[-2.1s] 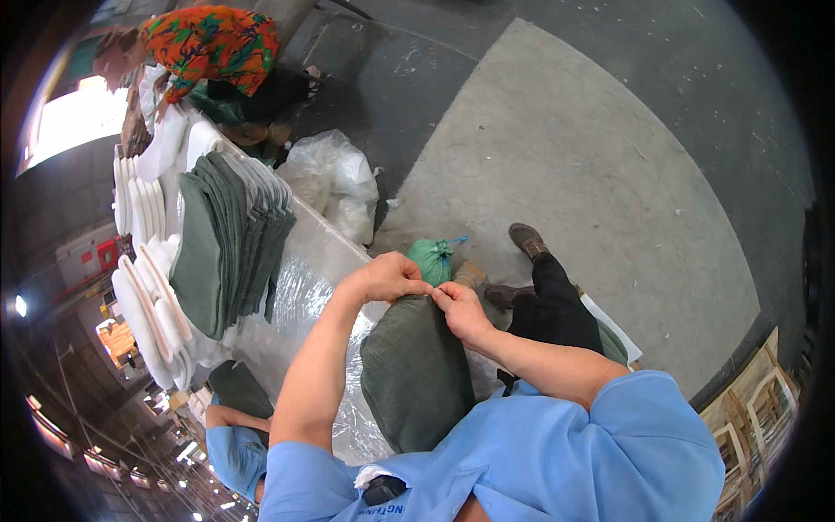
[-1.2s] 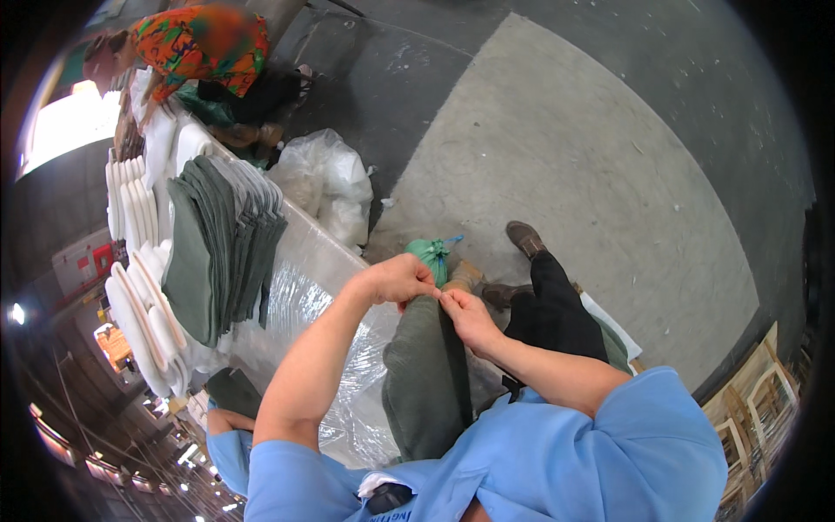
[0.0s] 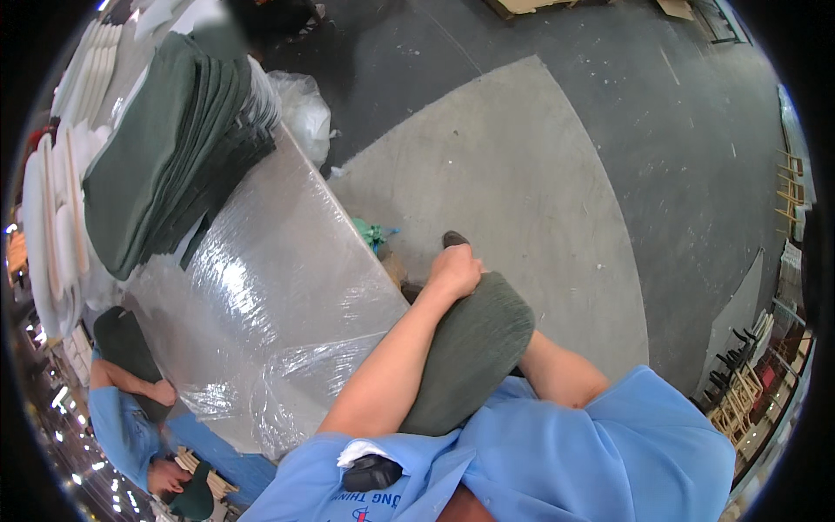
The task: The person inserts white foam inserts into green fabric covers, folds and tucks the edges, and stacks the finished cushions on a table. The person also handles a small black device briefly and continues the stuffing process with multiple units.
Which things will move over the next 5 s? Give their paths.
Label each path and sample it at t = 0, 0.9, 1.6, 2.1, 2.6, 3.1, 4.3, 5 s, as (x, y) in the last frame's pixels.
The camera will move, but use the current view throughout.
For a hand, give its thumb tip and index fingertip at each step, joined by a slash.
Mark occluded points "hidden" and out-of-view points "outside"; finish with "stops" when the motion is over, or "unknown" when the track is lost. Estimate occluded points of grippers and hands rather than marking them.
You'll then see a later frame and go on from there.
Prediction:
green fabric-covered foam cushion: (467, 355) (459, 353) (414, 352) (427, 357) (426, 365) (402, 357) stops
left hand: (478, 261)/(466, 270) (442, 269)/(435, 275) (405, 290)/(406, 288) (384, 369)/(381, 355) (380, 363)/(357, 355) (347, 365)/(347, 369) (360, 393)/(368, 395) (354, 390)/(365, 395)
right hand: (476, 277)/(461, 288) (442, 268)/(435, 283) (415, 263)/(411, 281) (464, 243)/(444, 266) (404, 319)/(420, 303) (363, 317)/(362, 305) (321, 312)/(331, 297) (329, 310)/(337, 295)

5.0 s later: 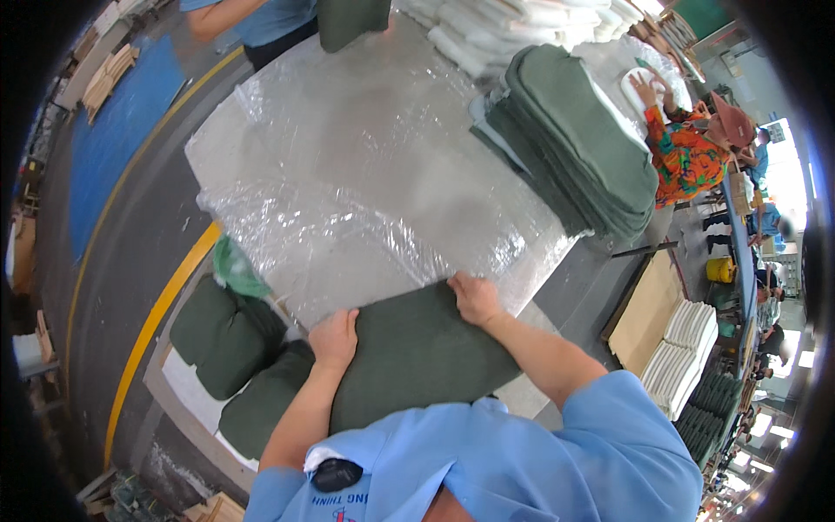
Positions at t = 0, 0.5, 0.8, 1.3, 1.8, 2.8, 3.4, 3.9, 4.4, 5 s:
green fabric-covered foam cushion: (417, 358) (415, 364) (415, 370) (416, 360) (418, 358) (417, 366) (414, 339) (416, 385) (412, 373) (417, 376)
left hand: (356, 312)/(346, 323) (310, 400)/(328, 398) (312, 391)/(334, 394) (386, 324)/(370, 303) (359, 314)/(351, 321) (321, 372)/(328, 365) (283, 351)/(318, 337) (384, 361)/(370, 355) (372, 327)/(365, 327) (371, 320)/(359, 324)
right hand: (449, 281)/(456, 284) (528, 340)/(507, 341) (514, 324)/(495, 336) (463, 301)/(469, 297) (458, 278)/(455, 281) (511, 348)/(519, 332) (491, 394)/(497, 351) (450, 419)/(424, 398) (430, 317)/(435, 315) (423, 303)/(429, 301)

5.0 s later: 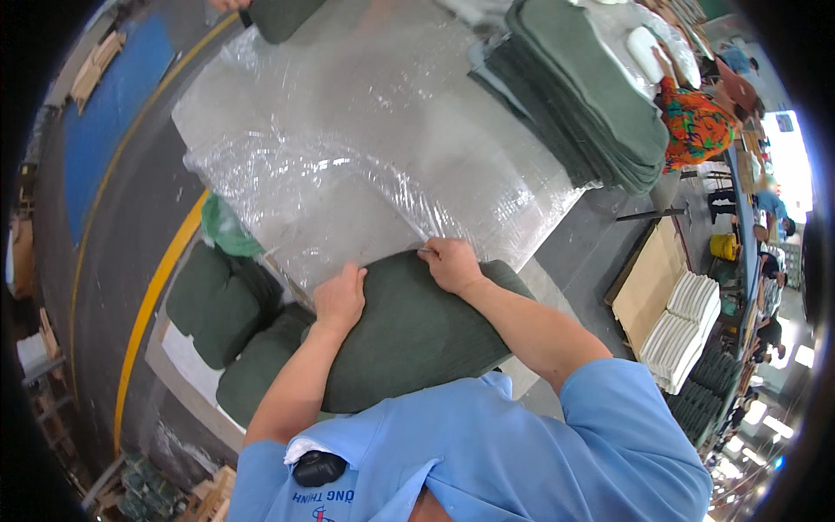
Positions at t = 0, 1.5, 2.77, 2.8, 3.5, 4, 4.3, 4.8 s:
green fabric-covered foam cushion: (415, 331) (423, 336) (415, 284) (418, 285) (413, 221) (408, 265) (402, 264) (410, 261)
left hand: (364, 272)/(352, 278) (324, 319)/(328, 339) (290, 205)/(330, 214) (292, 205)/(332, 213) (249, 150)/(285, 150) (304, 102)/(351, 126) (308, 106)/(365, 122) (314, 130)/(352, 118)
right hand: (420, 253)/(426, 250) (482, 256)/(503, 273) (504, 311)/(492, 323) (504, 311)/(493, 322) (543, 299)/(553, 270) (448, 387)/(450, 366) (449, 285)/(436, 277) (355, 145)/(351, 135)

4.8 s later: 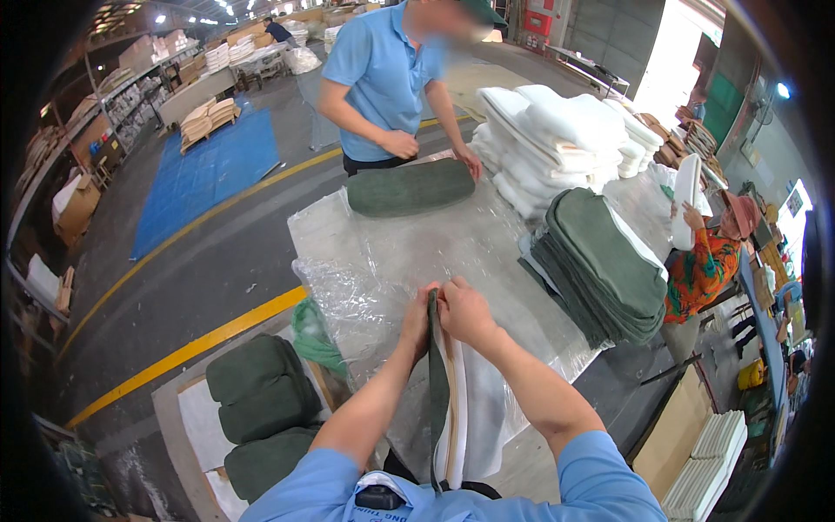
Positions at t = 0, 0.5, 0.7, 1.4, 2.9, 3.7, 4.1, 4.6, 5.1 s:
green fabric-covered foam cushion: (459, 391) (466, 389) (469, 386) (467, 388) (474, 367) (472, 352) (468, 363) (449, 378) (503, 390)
left hand: (415, 283)/(438, 282) (435, 307)/(434, 303) (441, 301)/(437, 302) (462, 242)/(464, 253) (461, 327)/(477, 335) (459, 266)/(473, 289) (464, 265)/(470, 280) (339, 316)/(343, 328) (437, 461)/(439, 414)
right hand: (440, 301)/(437, 294) (453, 299)/(447, 292) (455, 293)/(454, 289) (444, 293)/(438, 293) (488, 305)/(483, 313) (482, 306)/(477, 312) (466, 302)/(462, 300) (555, 406)/(534, 397) (600, 320)/(572, 318)

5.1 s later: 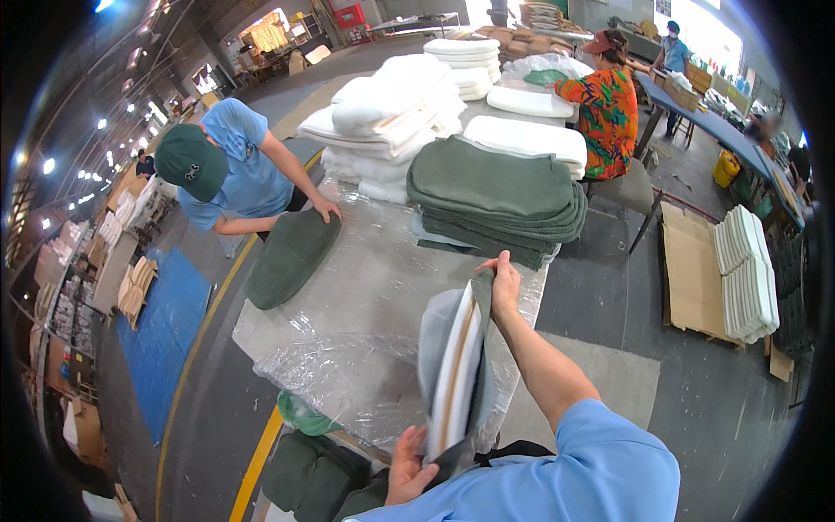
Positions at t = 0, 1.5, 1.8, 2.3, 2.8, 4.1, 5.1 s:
green fabric-covered foam cushion: (454, 372) (477, 365) (484, 365) (486, 369) (480, 366) (451, 363) (415, 385)
left hand: (438, 464)/(413, 425) (480, 287)/(482, 264) (486, 287)/(487, 264) (488, 287)/(489, 268) (495, 273)/(494, 268) (437, 282)/(436, 276) (433, 424)/(392, 371)
right hand: (510, 249)/(485, 265) (492, 286)/(495, 274) (497, 275)/(500, 270) (501, 287)/(505, 280) (493, 276)/(504, 281) (445, 250)/(436, 267) (413, 314)/(421, 314)

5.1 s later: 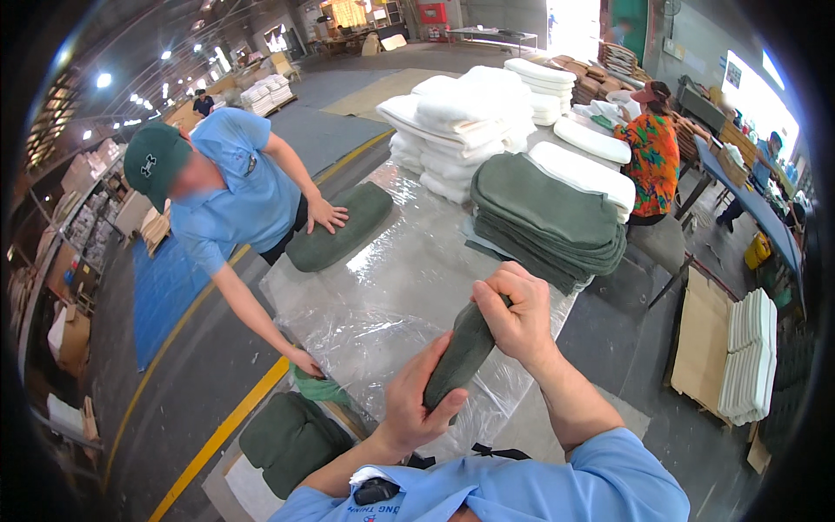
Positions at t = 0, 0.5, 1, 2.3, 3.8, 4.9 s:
green fabric-covered foam cushion: (462, 355) (413, 380) (394, 402) (498, 368) (469, 343) (459, 380)
left hand: (471, 393)/(445, 338) (380, 419)/(365, 377) (343, 448)/(322, 423) (452, 423)/(457, 433) (451, 259)/(469, 264) (397, 373)/(382, 352)
right hand: (476, 291)/(482, 295) (407, 354)/(402, 349) (464, 336)/(459, 344) (510, 285)/(503, 277) (469, 282)/(462, 282) (544, 344)/(561, 326)

